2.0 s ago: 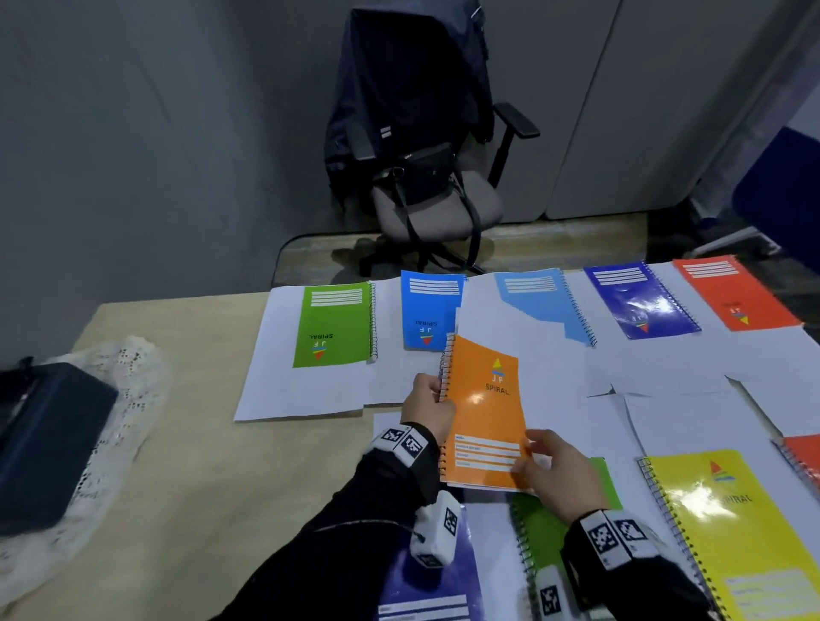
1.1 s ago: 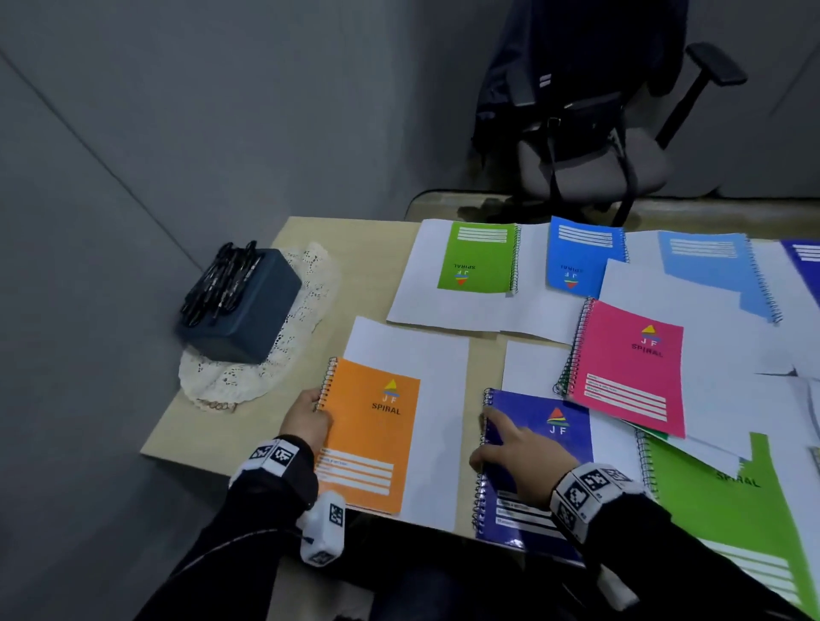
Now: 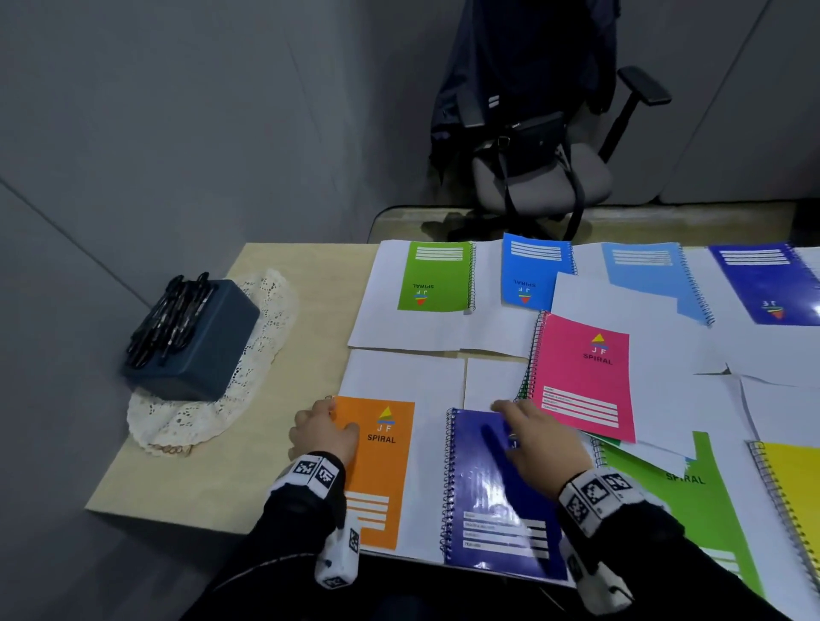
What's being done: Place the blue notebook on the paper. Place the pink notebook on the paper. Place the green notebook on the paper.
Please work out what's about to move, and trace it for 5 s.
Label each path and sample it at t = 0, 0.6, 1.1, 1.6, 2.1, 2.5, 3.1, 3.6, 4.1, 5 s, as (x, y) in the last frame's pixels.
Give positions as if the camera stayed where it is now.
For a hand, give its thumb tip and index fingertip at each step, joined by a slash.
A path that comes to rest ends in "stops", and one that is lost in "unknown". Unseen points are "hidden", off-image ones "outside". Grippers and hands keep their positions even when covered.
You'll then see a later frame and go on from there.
orange spiral notebook with white sheet: (372, 471) (369, 431) stops
pink spiral notebook with white sheet: (583, 376) (584, 369) (598, 353) (488, 272) (389, 255) (343, 265) stops
dark green spiral notebook with white sheet: hidden hidden (566, 364) (566, 364) (566, 364) (566, 364) (566, 364) (566, 364) (566, 364) (582, 373)
left hand: (350, 424)/(333, 405) (547, 385)/(531, 378) (558, 344)/(561, 333) (449, 242)/(465, 222) (314, 267)/(304, 243) (277, 323)/(278, 306) (310, 331)/(305, 316) (317, 325)/(307, 309) (413, 330)/(408, 314) (548, 382)/(544, 375)
right hand: (514, 448)/(492, 404) (579, 449)/(575, 407) (608, 388)/(606, 362) (559, 289)/(549, 276) (440, 300)/(436, 294) (377, 310)/(373, 301) (357, 300)/(362, 299) (388, 286)/(403, 287) (511, 334)/(521, 339) (602, 393)/(611, 394)

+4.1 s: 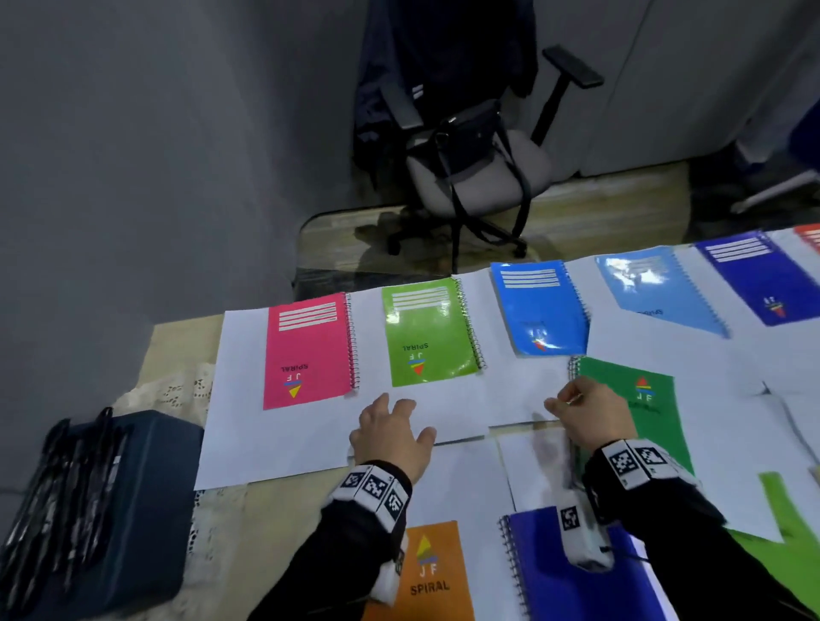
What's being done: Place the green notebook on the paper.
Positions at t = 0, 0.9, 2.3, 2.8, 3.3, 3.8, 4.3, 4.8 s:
dark green spiral notebook with white sheet: (641, 410) (638, 430) (389, 470) (278, 598) (218, 553) outside outside outside
left hand: (430, 423)/(413, 396) (606, 454)/(601, 449) (266, 562)/(277, 543) outside (152, 578)/(41, 524) outside outside outside/(234, 582)
right hand: (548, 401)/(562, 406) (669, 456)/(678, 454) (448, 499)/(441, 483) outside/(330, 597) (287, 459)/(244, 444) (240, 543)/(171, 541) outside outside/(375, 613)

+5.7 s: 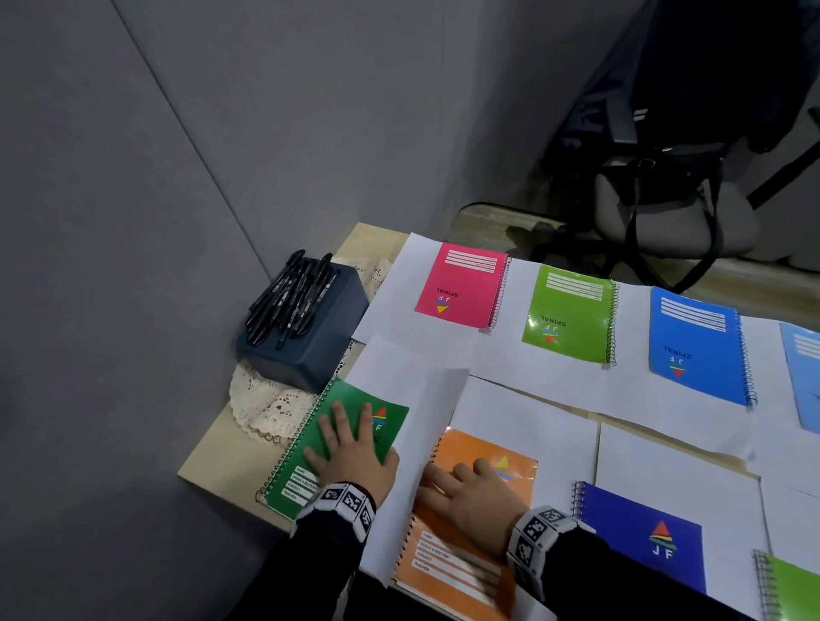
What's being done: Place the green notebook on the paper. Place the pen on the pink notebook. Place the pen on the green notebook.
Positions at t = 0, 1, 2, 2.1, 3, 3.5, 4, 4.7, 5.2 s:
dark green spiral notebook with white sheet: (336, 448) (362, 420) stops
black ballpoint pen: hidden hidden hidden hidden (425, 294) (463, 285) (466, 288) stops
black ballpoint pen: hidden hidden hidden hidden hidden hidden (334, 289) (419, 302) (512, 317)
left hand: (393, 445)/(367, 400) (416, 456)/(382, 401) (311, 321)/(305, 309) (311, 320)/(304, 311) (423, 309)/(431, 315) (361, 277)/(359, 272) (331, 290)/(328, 288) (438, 307)/(450, 301) (503, 316)/(519, 299)
right hand: (460, 535)/(429, 493) (436, 505)/(420, 484) (453, 415)/(444, 411) (456, 408)/(444, 402) (429, 325)/(438, 322) (472, 305)/(479, 309) (472, 304)/(482, 307) (463, 317)/(453, 313) (530, 331)/(525, 328)

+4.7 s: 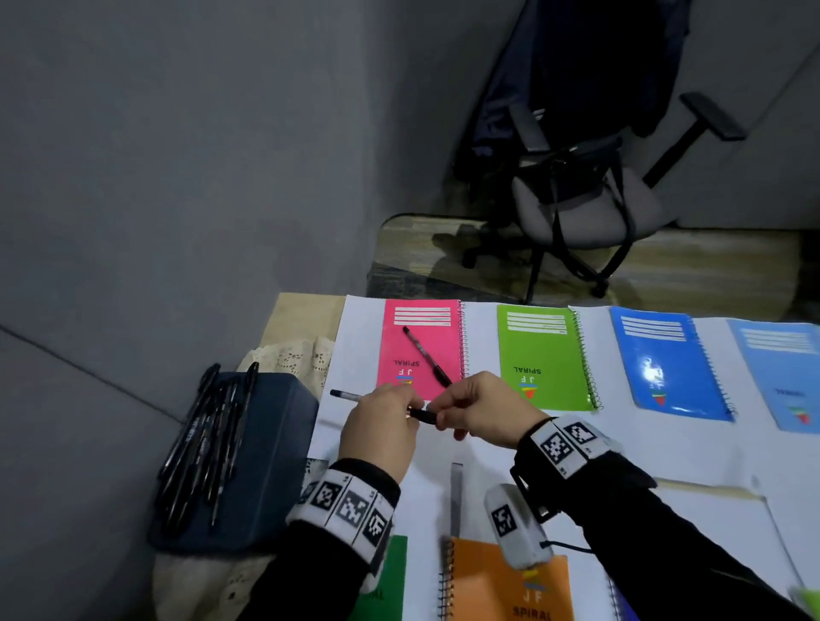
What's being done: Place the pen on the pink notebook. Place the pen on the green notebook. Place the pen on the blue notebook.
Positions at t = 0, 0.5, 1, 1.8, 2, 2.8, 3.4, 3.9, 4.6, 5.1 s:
black ballpoint pen: (384, 406) (491, 397) (544, 348) (539, 354) (539, 352) (543, 357) stops
black ballpoint pen: hidden hidden hidden (245, 399) (268, 385) (558, 403) (645, 410) (671, 359) (668, 358) (675, 367)
left hand: (411, 413)/(423, 401) (488, 405)/(500, 379) (302, 414)/(286, 392) (247, 438)/(238, 429) (259, 422)/(259, 413) (543, 397)/(554, 392) (641, 396)/(648, 380) (592, 423)/(569, 398) (578, 416)/(559, 399) (386, 420)/(384, 406)
right hand: (444, 419)/(430, 416) (521, 415)/(513, 409) (567, 379)/(572, 382) (565, 385)/(576, 386) (564, 382)/(575, 377) (616, 426)/(613, 418) (705, 440)/(697, 435) (714, 393)/(712, 395) (680, 394)/(699, 389) (548, 417)/(553, 411)

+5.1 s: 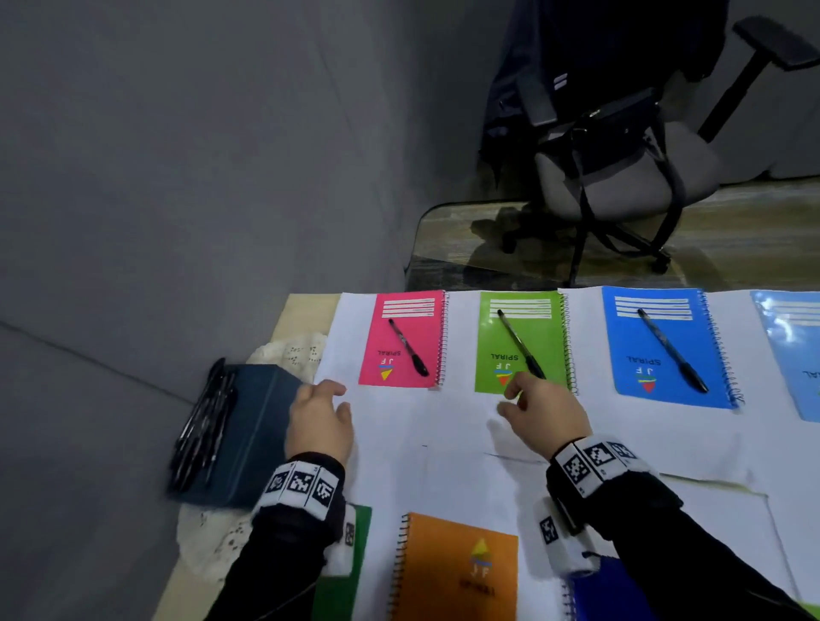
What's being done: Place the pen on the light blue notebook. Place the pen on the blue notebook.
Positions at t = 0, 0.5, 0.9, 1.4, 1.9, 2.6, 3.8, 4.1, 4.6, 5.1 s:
black ballpoint pen: hidden hidden (241, 413) (371, 395) (471, 404) (675, 413) outside outside outside outside
left hand: (341, 404)/(343, 391) (229, 446)/(221, 431) (233, 440)/(230, 433) (341, 398)/(353, 388) (453, 394)/(465, 390) (654, 422)/(648, 372) (696, 445)/(678, 414) (688, 439)/(670, 409) (522, 430)/(513, 410) (240, 439)/(241, 424)
right hand: (502, 403)/(509, 397) (450, 418)/(455, 415) (442, 419)/(449, 414) (432, 403)/(427, 407) (488, 427)/(487, 414) (733, 461)/(730, 448) outside outside (621, 416)/(623, 416) (453, 433)/(456, 437)

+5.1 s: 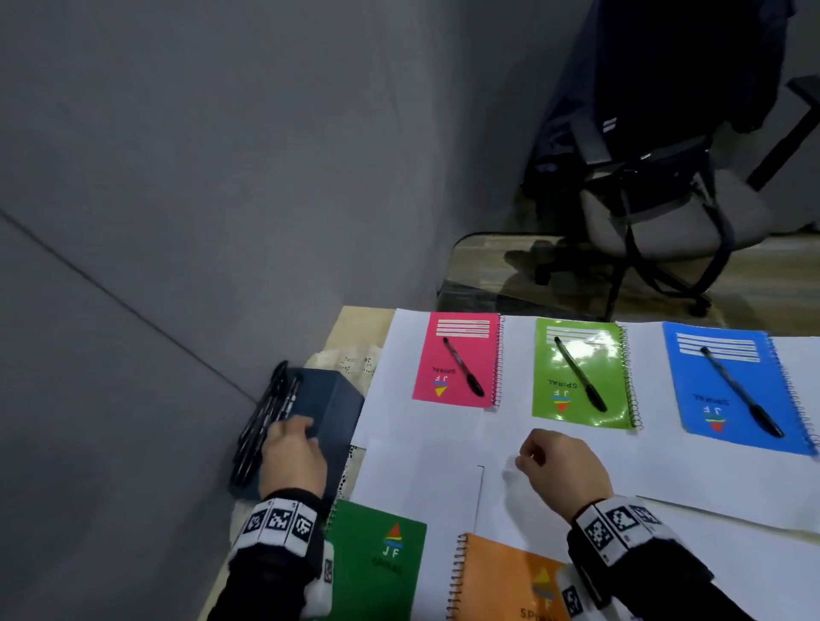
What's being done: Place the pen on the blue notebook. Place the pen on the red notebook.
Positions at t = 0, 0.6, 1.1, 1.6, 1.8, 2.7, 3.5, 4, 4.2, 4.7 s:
black ballpoint pen: hidden (338, 395) (474, 400) (639, 422) (754, 434) outside outside outside outside outside
left hand: (309, 440)/(309, 426) (325, 427)/(329, 422) (476, 427)/(477, 422) (648, 425)/(654, 426) (776, 443)/(769, 440) outside outside outside outside (744, 457)/(729, 443)
right hand: (521, 455)/(524, 459) (468, 463)/(470, 463) (496, 453)/(482, 448) (661, 483)/(661, 474) (783, 502)/(779, 490) outside outside outside outside outside

